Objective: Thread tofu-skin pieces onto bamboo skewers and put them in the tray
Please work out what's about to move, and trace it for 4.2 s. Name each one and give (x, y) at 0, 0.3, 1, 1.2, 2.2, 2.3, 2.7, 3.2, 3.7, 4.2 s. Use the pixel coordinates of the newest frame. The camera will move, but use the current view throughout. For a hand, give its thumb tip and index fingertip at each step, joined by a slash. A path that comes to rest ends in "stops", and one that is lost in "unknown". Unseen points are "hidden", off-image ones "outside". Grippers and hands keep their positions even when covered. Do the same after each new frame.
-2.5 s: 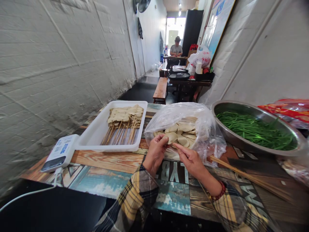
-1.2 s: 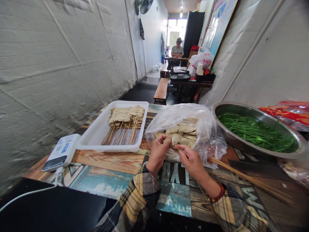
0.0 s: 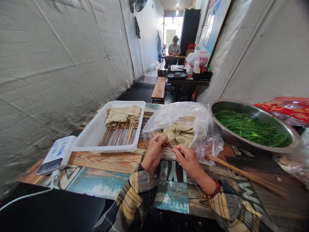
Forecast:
bamboo skewer: (181, 159) (182, 159) (192, 156) (194, 156) (198, 154) (198, 154) (197, 156) (183, 166) stops
tofu-skin piece: (169, 137) (172, 137) (182, 140) (182, 141) (187, 142) (187, 142) (186, 144) (169, 149) stops
tofu-skin piece: hidden hidden hidden hidden (173, 130) (173, 130) (174, 132) (162, 136) (160, 134) (160, 134)
left hand: (169, 136)/(169, 138) (170, 136)/(169, 140) (167, 135)/(167, 134) (168, 140)/(168, 140) (181, 143)/(183, 141) (181, 141)/(182, 142) (171, 134)/(173, 134) (163, 138)/(160, 134) (160, 137)/(157, 133) (159, 137)/(158, 134)
right hand: (174, 149)/(173, 154) (176, 149)/(174, 154) (185, 140)/(183, 144) (187, 139)/(184, 142) (192, 135)/(189, 139) (192, 135)/(189, 139) (190, 138)/(187, 141) (173, 155)/(172, 160) stops

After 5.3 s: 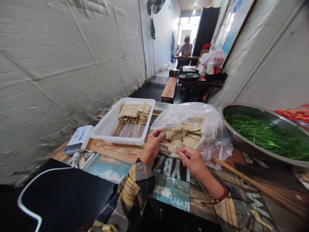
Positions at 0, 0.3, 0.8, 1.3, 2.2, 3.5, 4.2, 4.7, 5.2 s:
tofu-skin piece: (167, 133) (168, 133) (168, 134) (169, 134) (172, 135) (171, 134) (170, 137) (170, 135) (170, 138)
left hand: (167, 134)/(166, 132) (167, 134)/(165, 131) (167, 134)/(166, 133) (168, 134)/(166, 134) (171, 136)/(170, 135) (171, 135)/(168, 139) (171, 135)/(170, 136) stops

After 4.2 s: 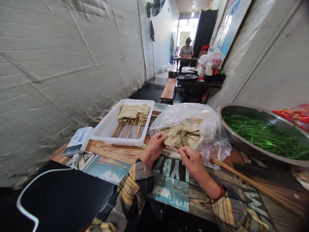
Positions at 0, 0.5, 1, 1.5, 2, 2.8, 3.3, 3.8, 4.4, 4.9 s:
bamboo skewer: (184, 157) (182, 157) (182, 158) (183, 155) (182, 156) (184, 156) (187, 151) (207, 147) (203, 148) (202, 145)
tofu-skin piece: (174, 142) (172, 145) (174, 146) (173, 144) (172, 143) (177, 145) (181, 141) (204, 130) (199, 131) (196, 131)
tofu-skin piece: (169, 138) (169, 136) (169, 139) (169, 137) (169, 137) (174, 137) (177, 134) (200, 124) (196, 124) (194, 125)
left hand: (170, 136)/(169, 137) (169, 135)/(168, 135) (171, 138)/(168, 135) (167, 133)/(167, 130) (168, 134)/(168, 137) (175, 137)/(174, 141) (173, 134)/(174, 133) (176, 139)/(178, 138) (186, 144)/(187, 142) (185, 144)/(187, 145)
right hand: (180, 150)/(178, 155) (178, 153)/(177, 158) (178, 154)/(177, 159) (179, 152)/(178, 157) (178, 152)/(176, 156) (180, 150)/(179, 156) (184, 147)/(182, 152) (203, 134)/(199, 136) (199, 135)/(195, 138) (197, 136)/(194, 140)

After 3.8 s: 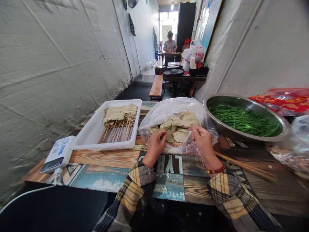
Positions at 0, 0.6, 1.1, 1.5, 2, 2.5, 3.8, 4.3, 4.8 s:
bamboo skewer: (196, 139) (192, 140) (191, 138) (183, 143) (182, 145) (175, 154) stops
tofu-skin piece: (192, 124) (187, 125) (185, 125) (174, 135) (173, 137) (165, 147) stops
tofu-skin piece: (187, 118) (184, 119) (181, 120) (169, 129) (169, 133) (161, 142) stops
tofu-skin piece: hidden (180, 135) (178, 134) (158, 133) (152, 132) (151, 131) (155, 132) stops
left hand: (167, 136)/(168, 134) (177, 140)/(177, 137) (176, 140)/(178, 140) (157, 132)/(157, 130) (152, 134)/(150, 131) (151, 133)/(148, 130) (155, 135)/(154, 132) (156, 135)/(155, 134) (154, 134)/(152, 135)
right hand: (191, 127)/(188, 130) (188, 129)/(185, 132) (186, 130)/(183, 134) (177, 139)/(175, 144) (175, 141)/(175, 146) (170, 151)/(170, 156) stops

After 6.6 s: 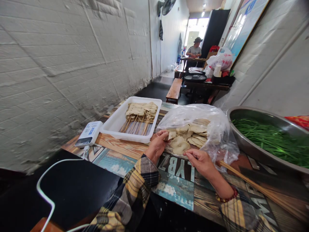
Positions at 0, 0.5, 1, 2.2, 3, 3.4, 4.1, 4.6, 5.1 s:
tofu-skin piece: (172, 134) (174, 135) (174, 135) (174, 134) (174, 134) (174, 134) (175, 134) (177, 134) (182, 135)
left hand: (170, 132)/(168, 133) (172, 133)/(169, 134) (173, 134)/(172, 136) (172, 131)/(173, 130) (174, 133)/(173, 136) (176, 134)/(174, 136) (178, 135)/(175, 135) (180, 136)/(178, 136) (184, 138)/(181, 139)

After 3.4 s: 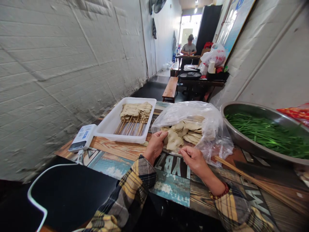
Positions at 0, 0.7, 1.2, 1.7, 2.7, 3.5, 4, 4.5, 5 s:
bamboo skewer: (183, 152) (183, 151) (184, 151) (185, 151) (183, 149) (208, 136) (201, 140) (195, 143) (189, 151)
tofu-skin piece: (175, 144) (176, 143) (177, 144) (178, 144) (176, 144) (205, 127) (195, 135) (189, 137) (181, 145)
tofu-skin piece: (172, 139) (173, 138) (174, 138) (177, 139) (176, 138) (203, 122) (194, 129) (186, 132) (178, 139)
tofu-skin piece: (168, 133) (169, 133) (172, 133) (175, 134) (175, 132) (202, 117) (193, 122) (183, 127) (175, 134)
tofu-skin piece: hidden hidden hidden hidden hidden (166, 129) (166, 129) (171, 133) (166, 133)
left hand: (170, 133)/(169, 135) (172, 134)/(170, 134) (174, 135)/(173, 135) (178, 136)/(175, 137) (175, 133)/(173, 134) (171, 134)/(171, 133) (172, 138)/(174, 137) (170, 131)/(167, 132) (165, 132)/(163, 130)
right hand: (181, 150)/(179, 156) (182, 150)/(180, 156) (182, 150)/(180, 156) (183, 149)/(182, 156) (181, 147)/(180, 153) (207, 134)/(204, 139) (199, 138)/(197, 144) (194, 141)/(193, 148) (188, 150)/(187, 155)

